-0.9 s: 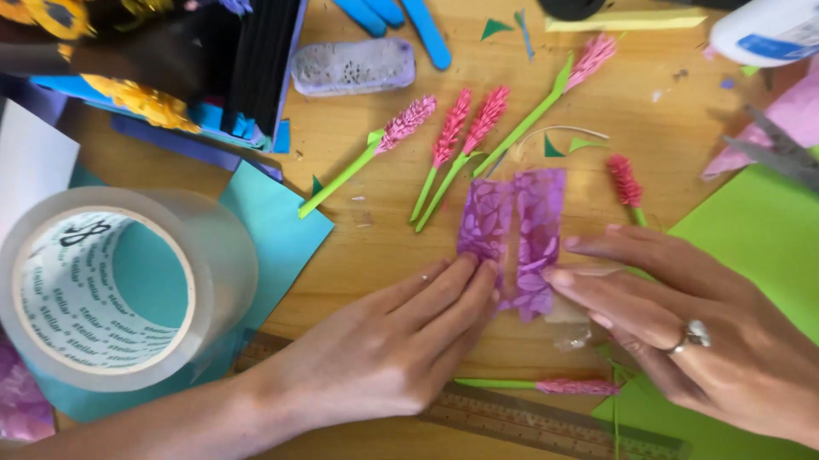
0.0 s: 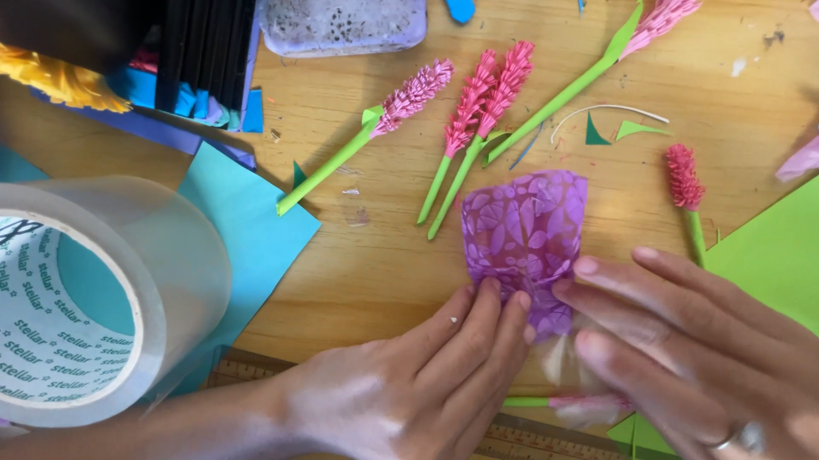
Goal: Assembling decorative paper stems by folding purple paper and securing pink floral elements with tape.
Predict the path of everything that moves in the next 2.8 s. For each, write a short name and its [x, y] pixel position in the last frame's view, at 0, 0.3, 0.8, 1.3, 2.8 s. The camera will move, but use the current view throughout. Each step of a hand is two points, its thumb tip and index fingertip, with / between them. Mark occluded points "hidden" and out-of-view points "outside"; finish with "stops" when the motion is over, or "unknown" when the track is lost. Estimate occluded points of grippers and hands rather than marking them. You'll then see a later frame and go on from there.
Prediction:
purple patterned paper: [525, 249] [526, 251] [536, 247] [533, 243] [546, 246]
piece of clear tape: [572, 373] [571, 384] [547, 404] [700, 359] [567, 270]
left hand: [498, 401]/[532, 324] [494, 398]/[525, 323] [489, 380]/[526, 318] [467, 357]/[529, 311] [456, 404]/[528, 299]
right hand: [606, 401]/[582, 344] [580, 388]/[549, 374] [550, 410]/[515, 389] [729, 375]/[661, 327] [615, 260]/[580, 245]

